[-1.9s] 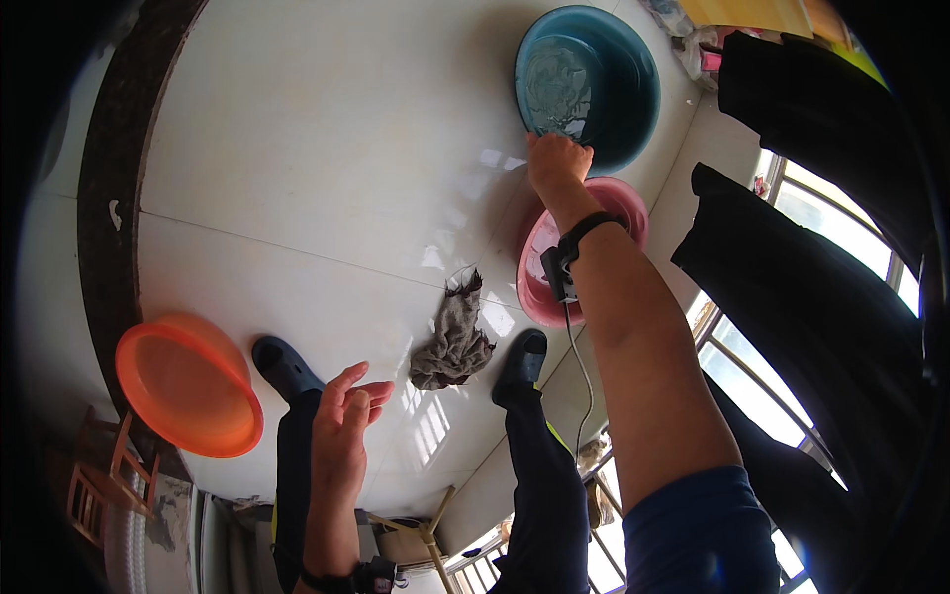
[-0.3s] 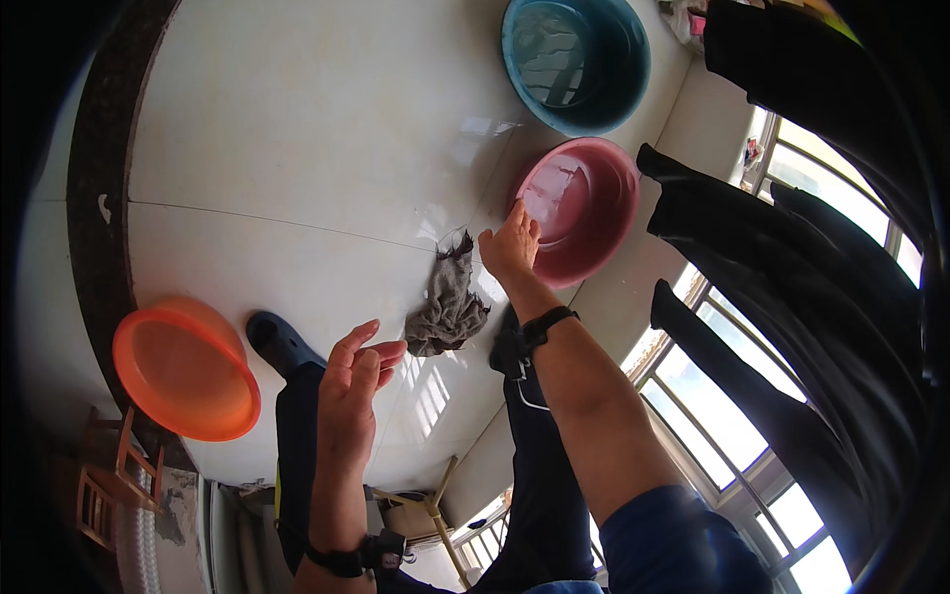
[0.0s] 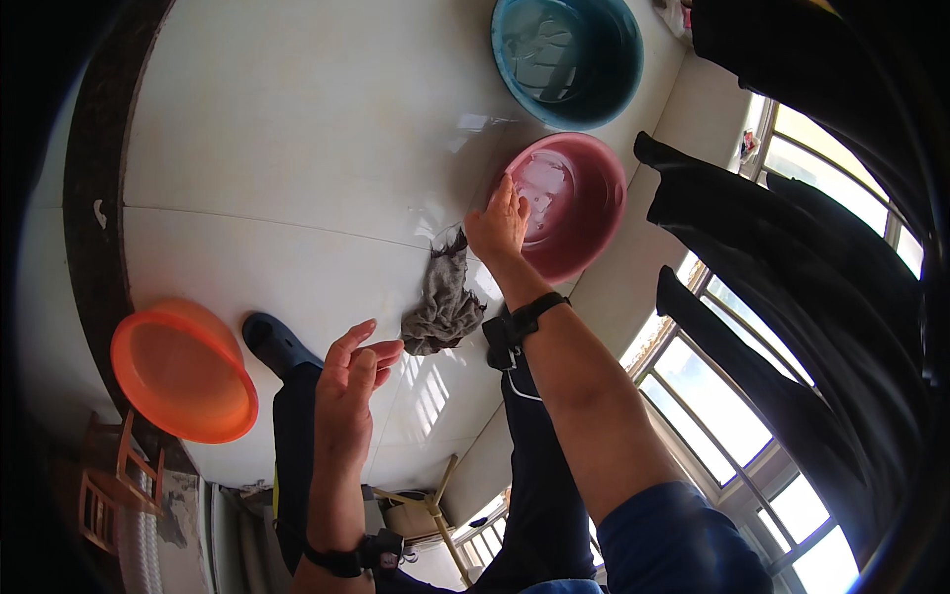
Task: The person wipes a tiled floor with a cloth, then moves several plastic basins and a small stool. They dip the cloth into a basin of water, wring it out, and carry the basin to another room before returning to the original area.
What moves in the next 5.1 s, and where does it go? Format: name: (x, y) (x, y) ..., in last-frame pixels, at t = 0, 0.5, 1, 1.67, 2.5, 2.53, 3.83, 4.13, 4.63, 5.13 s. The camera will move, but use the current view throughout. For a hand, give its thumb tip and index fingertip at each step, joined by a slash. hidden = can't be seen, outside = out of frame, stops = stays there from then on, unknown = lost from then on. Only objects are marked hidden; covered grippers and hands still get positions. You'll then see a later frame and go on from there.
grey cleaning cloth: (442, 301) (442, 301) (438, 293) (422, 208) (384, 128) (383, 120) (139, 284) (210, 190) (172, 260) (155, 285)
left hand: (367, 348)/(374, 325) (355, 354)/(362, 332) (346, 399)/(355, 368) (366, 386)/(374, 360) (336, 379)/(358, 354) (334, 382)/(355, 356) (385, 484)/(388, 455) (372, 484)/(371, 460) (417, 488)/(420, 462) (416, 494)/(420, 463)
right hand: (480, 211)/(515, 176) (451, 343)/(458, 328) (438, 320)/(464, 314) (430, 204)/(478, 202) (433, 120)/(474, 116) (430, 119)/(475, 116) (217, 262)/(204, 261) (265, 164)/(261, 152) (233, 252)/(224, 241) (210, 284)/(209, 265)

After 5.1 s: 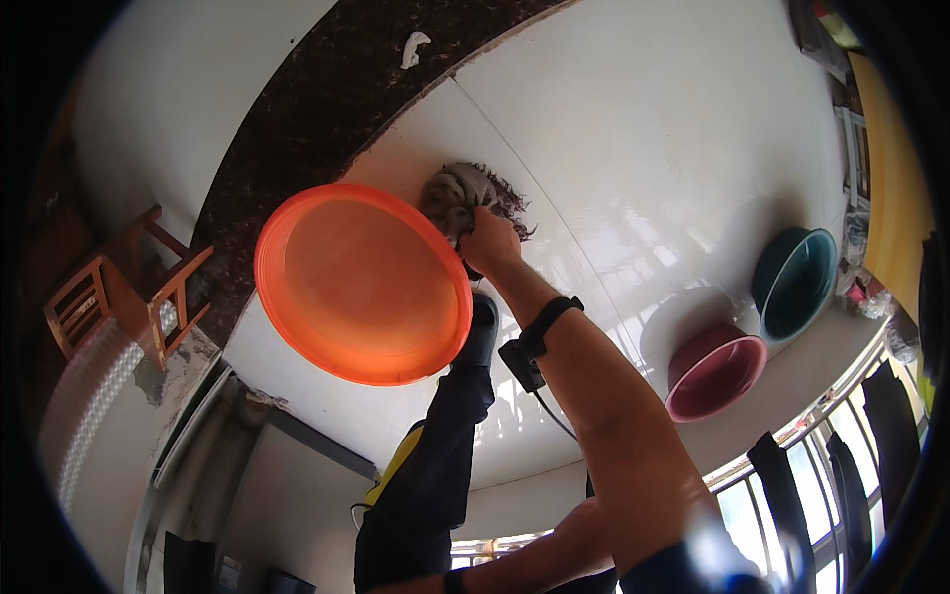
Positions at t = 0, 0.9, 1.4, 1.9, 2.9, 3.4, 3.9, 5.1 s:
grey cleaning cloth: (468, 203) (655, 133) (654, 378) (667, 530) outside outside outside hidden
left hand: (637, 537)/(651, 516) (662, 510)/(662, 488) (604, 496)/(599, 480) outside (240, 570)/(246, 557) (172, 511)/(182, 505) (68, 412)/(76, 405) unknown
right hand: (470, 235)/(474, 215) (683, 145)/(684, 131) (689, 393)/(689, 366) (682, 552)/(686, 532) outside outside outside unknown

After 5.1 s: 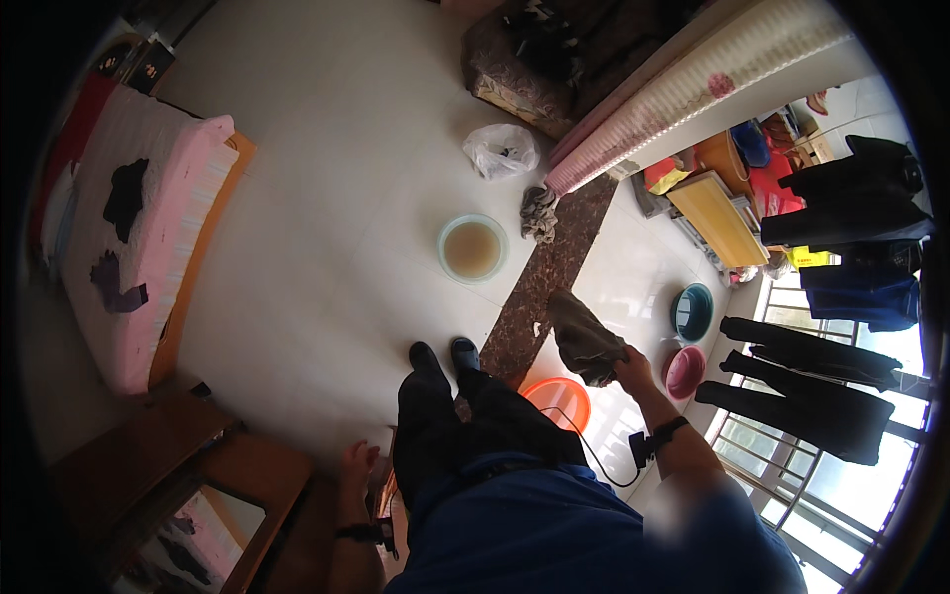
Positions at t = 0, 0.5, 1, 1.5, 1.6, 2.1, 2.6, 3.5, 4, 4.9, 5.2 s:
grey cleaning cloth: (585, 340) (547, 317) (526, 282) (488, 249) (483, 246) (474, 246) (464, 254) (479, 239) (469, 254) (465, 256) (469, 249)
left hand: (361, 444)/(366, 442) (342, 333)/(346, 336) (460, 285)/(456, 290) (469, 258)/(462, 262) (468, 253)/(461, 256) (460, 257)/(457, 247) (450, 270)/(456, 262) (476, 237)/(482, 242) (466, 245)/(465, 252) (456, 263)/(461, 254) (459, 246)/(452, 256)
right hand: (617, 363)/(617, 351) (573, 346)/(576, 330) (532, 314)/(539, 298) (491, 262)/(497, 256) (488, 259)/(494, 253) (479, 265)/(488, 254) (469, 273)/(472, 263) (469, 239)/(469, 248) (483, 254)/(481, 265) (463, 268)/(472, 267) (469, 255)/(473, 253)

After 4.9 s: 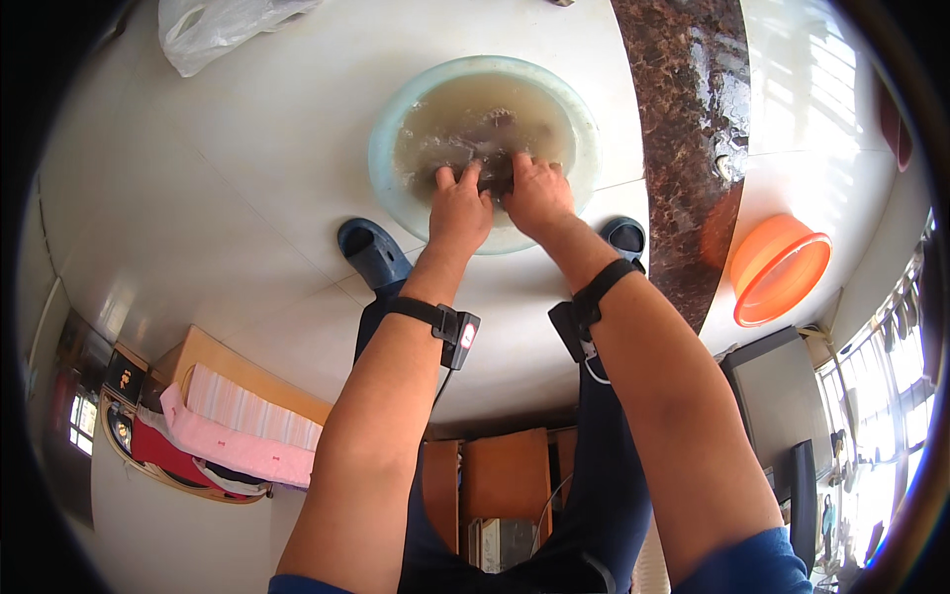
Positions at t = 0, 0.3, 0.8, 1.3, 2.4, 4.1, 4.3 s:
grey cleaning cloth: (485, 159) (478, 185) (472, 276) (470, 262) (485, 197) (485, 176) (488, 156)
left hand: (484, 195)/(473, 162) (454, 204)/(464, 201) (434, 252)/(488, 231) (456, 227)/(491, 208) (446, 193)/(474, 176) (415, 150)/(429, 160) (446, 146)/(414, 136)
right hand: (507, 193)/(518, 163) (496, 235)/(499, 215) (467, 357)/(479, 350) (471, 241)/(492, 246) (491, 226)/(519, 198) (526, 163)/(552, 149) (507, 164)/(540, 146)

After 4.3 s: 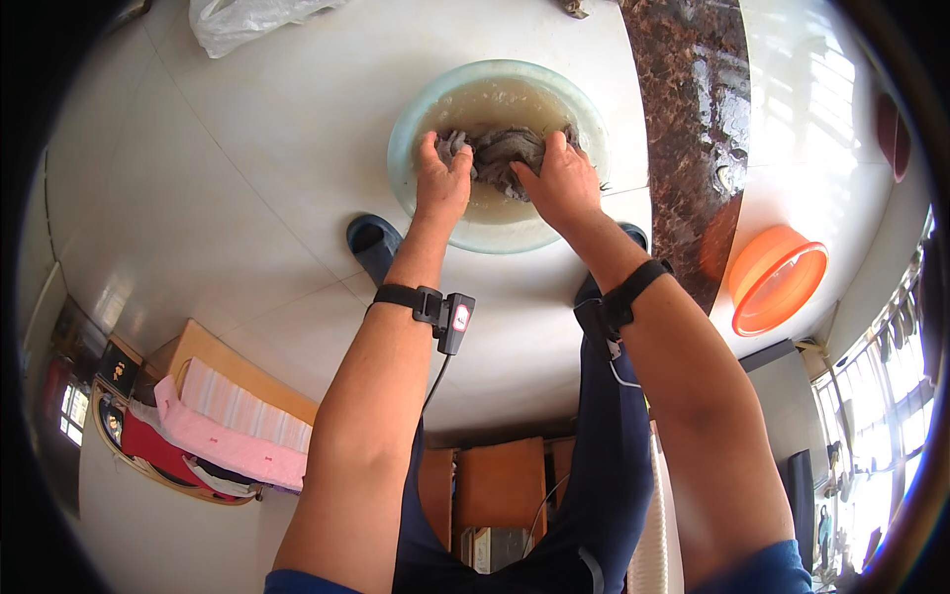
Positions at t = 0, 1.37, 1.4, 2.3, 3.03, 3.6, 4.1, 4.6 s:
grey cleaning cloth: (502, 157) (517, 249) (520, 252) (546, 327) (590, 397) (566, 457) (532, 382) (520, 359)
left hand: (463, 146)/(431, 135) (504, 283)/(506, 244) (509, 291)/(509, 248) (557, 408)/(542, 343) (563, 475)/(560, 437) (527, 414)/(590, 375) (538, 380)/(544, 353) (527, 362)/(537, 333)
right hand: (520, 165)/(552, 150) (569, 240)/(540, 237) (560, 245)/(541, 236) (633, 291)/(588, 277) (585, 445)/(584, 385) (581, 502)/(546, 477) (521, 479)/(570, 429) (515, 463)/(566, 424)

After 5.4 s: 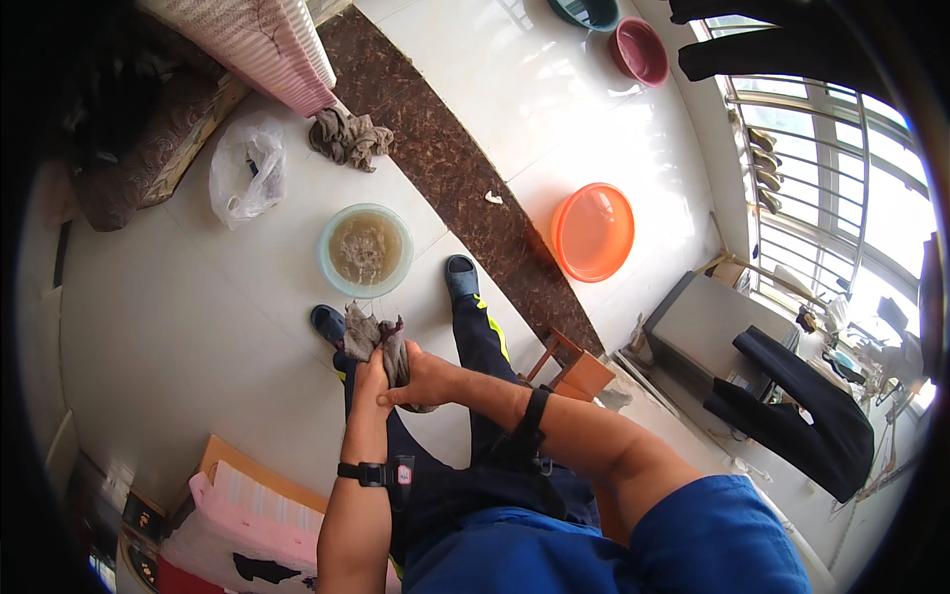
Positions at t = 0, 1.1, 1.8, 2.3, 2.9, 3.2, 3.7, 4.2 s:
grey cleaning cloth: (380, 343) (374, 373) (379, 351) (384, 353) (403, 402) (395, 401) (387, 400) (377, 376)
left hand: (379, 338)/(390, 333) (354, 332)/(369, 330) (369, 320)/(377, 324) (369, 319)/(379, 316) (298, 321)/(360, 288) (349, 348)/(361, 324) (355, 347)/(365, 343) (365, 332)/(375, 339)
right hand: (386, 399)/(406, 351) (371, 427)/(392, 391) (391, 395)/(407, 368) (391, 401)/(407, 338) (429, 392)/(393, 435) (401, 384)/(380, 423) (370, 416)/(371, 407) (381, 422)/(410, 382)

